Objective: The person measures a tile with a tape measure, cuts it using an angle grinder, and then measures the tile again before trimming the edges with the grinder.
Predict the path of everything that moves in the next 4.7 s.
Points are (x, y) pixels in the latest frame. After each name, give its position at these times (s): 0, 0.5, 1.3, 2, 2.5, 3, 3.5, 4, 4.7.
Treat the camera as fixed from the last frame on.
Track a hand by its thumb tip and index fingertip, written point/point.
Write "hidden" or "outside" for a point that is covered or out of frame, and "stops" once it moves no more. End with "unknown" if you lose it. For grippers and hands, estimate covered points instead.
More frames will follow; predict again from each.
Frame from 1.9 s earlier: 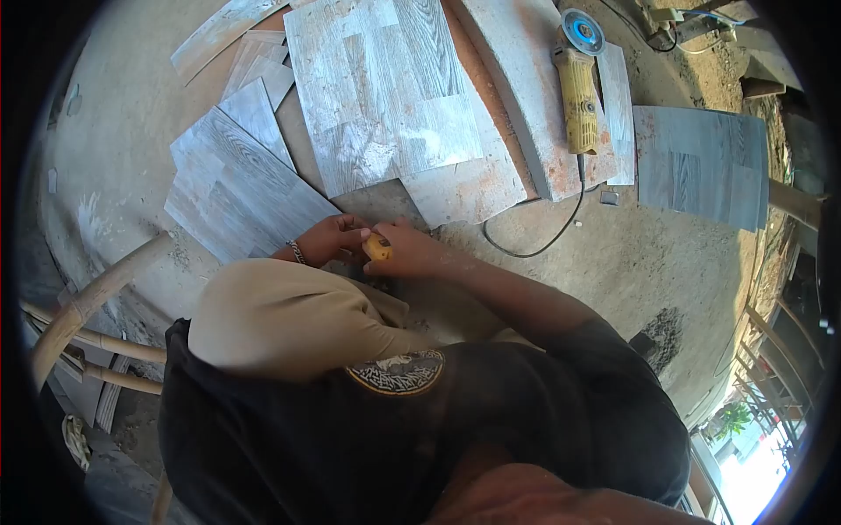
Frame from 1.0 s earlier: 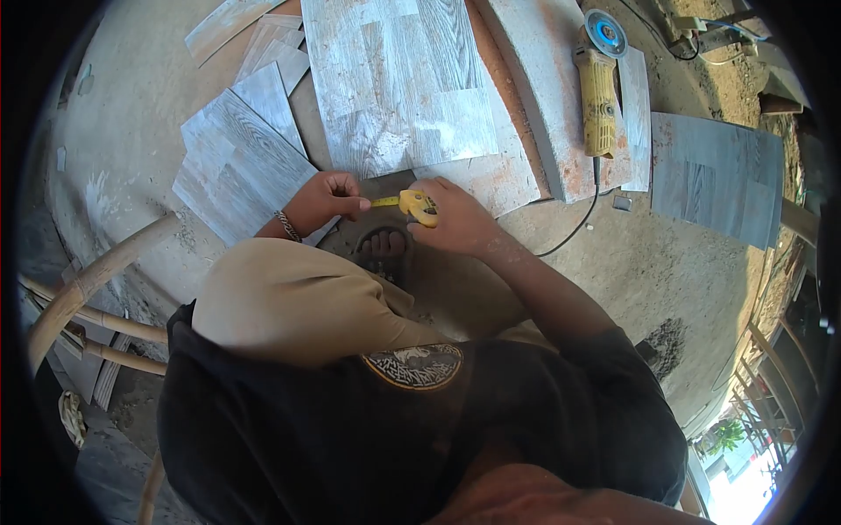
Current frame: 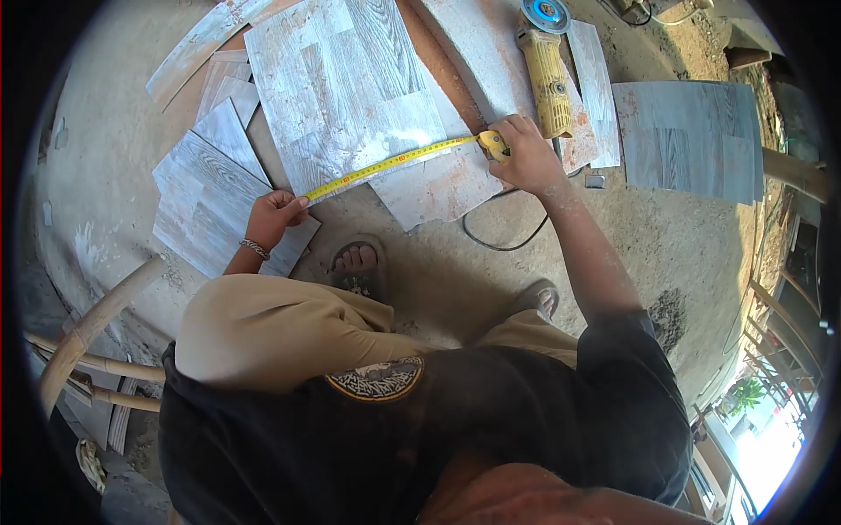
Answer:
yellow tape measure: (494, 144) (476, 117) (482, 99) (464, 79) (447, 32) (445, 29) (444, 26) (443, 22) outside
dark pencil: hidden hidden (474, 77) (464, 53) (450, 15) (454, 8) outside stops
left hand: (304, 200)/(300, 208) (288, 172)/(286, 184) (284, 142)/(274, 160) (267, 124)/(263, 141) (268, 95)/(261, 117) (261, 86)/(256, 108) (256, 77)/(255, 92) (255, 77)/(257, 90) (244, 50)/(245, 64)
right hand: (498, 161)/(497, 130) (480, 134)/(473, 103) (485, 113)/(478, 82) (473, 95)/(458, 63) (458, 40)/(448, 23) (455, 38)/(446, 22) (449, 27)/(448, 18) (446, 24)/(445, 15) outside

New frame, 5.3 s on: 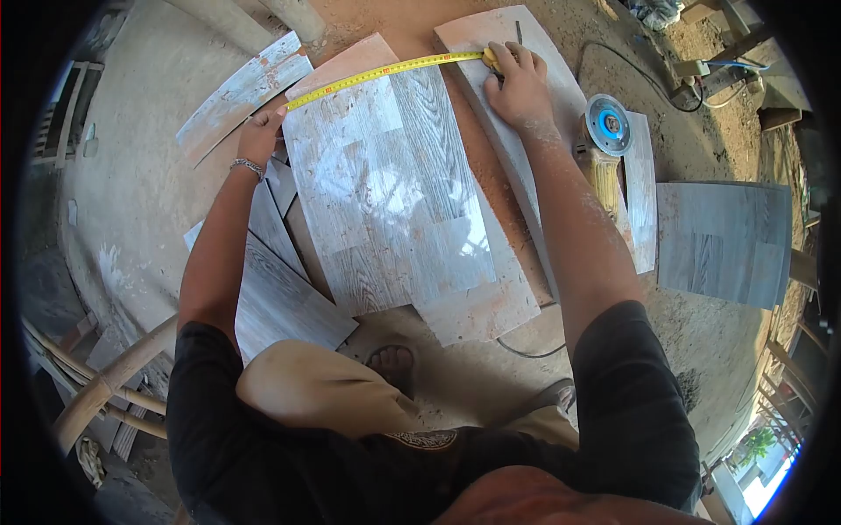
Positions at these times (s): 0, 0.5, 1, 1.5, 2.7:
left hand: (282, 108)/(286, 122) (294, 102)/(283, 85) (380, 66)/(377, 64) (380, 64)/(380, 62) (376, 64)/(373, 65)

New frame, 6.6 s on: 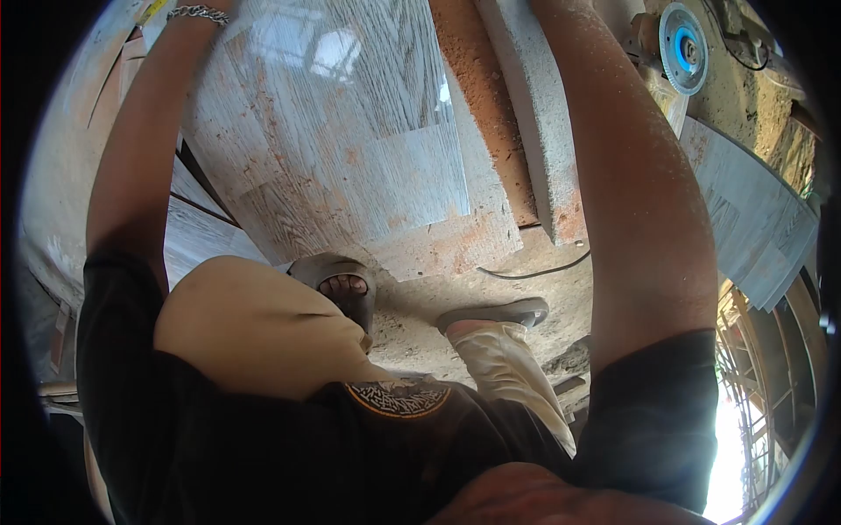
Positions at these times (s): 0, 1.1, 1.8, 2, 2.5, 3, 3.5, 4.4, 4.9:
yellow tape measure: hidden (496, 305) (508, 331) (508, 331) (508, 331) (508, 331) (478, 326) (387, 309) (350, 278)
large grey wood-grain tile: (328, 112) (317, 53) (208, 62) (198, 69) (208, 72) (235, 98) (333, 65) (330, 85) (330, 85)
left hand: outside (253, 215)/(266, 205) (88, 338)/(109, 317) (88, 331)/(108, 307) (97, 336)/(116, 310) (128, 329)/(151, 302) (270, 198)/(293, 189) (357, 367)/(383, 329) (322, 312)/(339, 273)
right hand: outside (491, 332)/(520, 314) (475, 322)/(491, 299) (472, 318)/(484, 297) (477, 319)/(490, 296) (477, 319)/(488, 299) (490, 317)/(495, 291) (368, 357)/(380, 301) (332, 343)/(351, 278)

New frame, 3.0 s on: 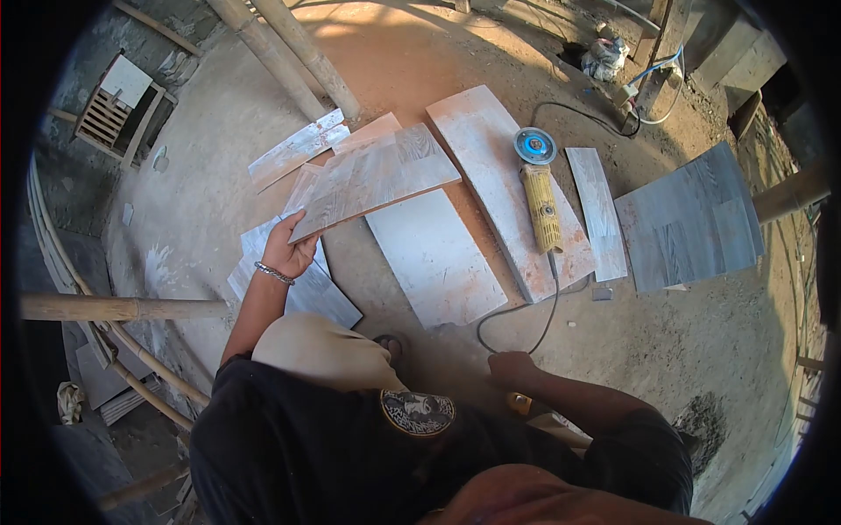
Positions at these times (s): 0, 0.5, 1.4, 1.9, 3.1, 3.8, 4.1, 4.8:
yellow tape measure: (520, 403) (485, 378) (411, 322) (394, 296) (383, 199) (442, 115) (452, 111) (458, 106)
large grey wood-grain tile: (376, 180) (405, 211) stops
left hand: (300, 212)/(318, 213) (360, 267)/(373, 272) (383, 304)/(405, 302) (374, 287)/(389, 279) (357, 205)/(360, 201) (326, 160)/(325, 160) (330, 163)/(332, 162) (330, 164)/(333, 165)
right hand: (487, 380)/(497, 369) (504, 394)/(506, 371) (391, 307)/(408, 310) (372, 306)/(395, 271) (380, 207)/(386, 185) (457, 127)/(456, 108) (466, 123)/(465, 106) (466, 114)/(467, 111)

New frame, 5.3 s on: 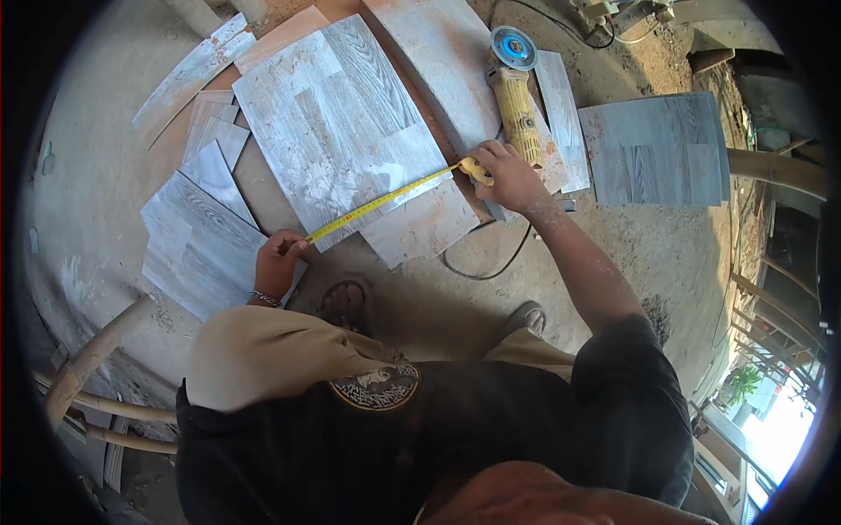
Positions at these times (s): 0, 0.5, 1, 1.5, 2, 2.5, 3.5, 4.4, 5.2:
yellow tape measure: (476, 171) (476, 170) (475, 168) (426, 87) (419, 47) (425, 47) (420, 23) (418, 10) (414, 12)
dark pencil: hidden hidden (524, 162) (466, 60) (454, 27) (449, 9) stops
left hand: (303, 245)/(299, 242) (313, 235)/(313, 233) (314, 235)/(314, 247) (264, 160)/(264, 162) (256, 123)/(253, 133) (253, 119)/(252, 132) (238, 101)/(243, 111) (251, 85)/(239, 75) (335, 31)/(333, 35)
right hand: (483, 188)/(473, 156) (486, 183)/(481, 156) (485, 182)/(482, 156) (437, 100)/(433, 82) (426, 57)/(424, 45) (417, 56)/(425, 37) (409, 30)/(422, 10) (412, 28)/(436, 12) (409, 29)/(436, 7)

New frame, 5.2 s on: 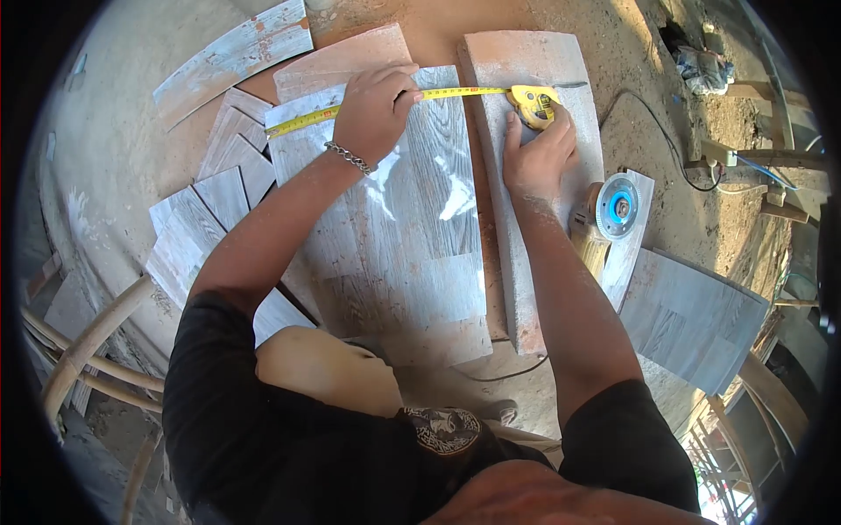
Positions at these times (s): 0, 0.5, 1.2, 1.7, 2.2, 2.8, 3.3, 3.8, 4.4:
yellow tape measure: (531, 105) (529, 104) (531, 102) (530, 105) (531, 107) (531, 107) (526, 77) (528, 82) (532, 81)
left hand: (416, 91)/(411, 93) (418, 91)/(413, 94) (416, 90)/(412, 92) (275, 148)/(267, 141) (274, 133)/(278, 133) (271, 132)/(273, 137) (263, 107)/(265, 115) (266, 109)/(270, 120) (271, 107)/(269, 114)
right hand: (513, 119)/(559, 104) (509, 119)/(555, 102) (510, 118)/(558, 99) (512, 121)/(547, 93) (513, 124)/(544, 94) (510, 124)/(542, 94) (508, 93)/(540, 65) stops

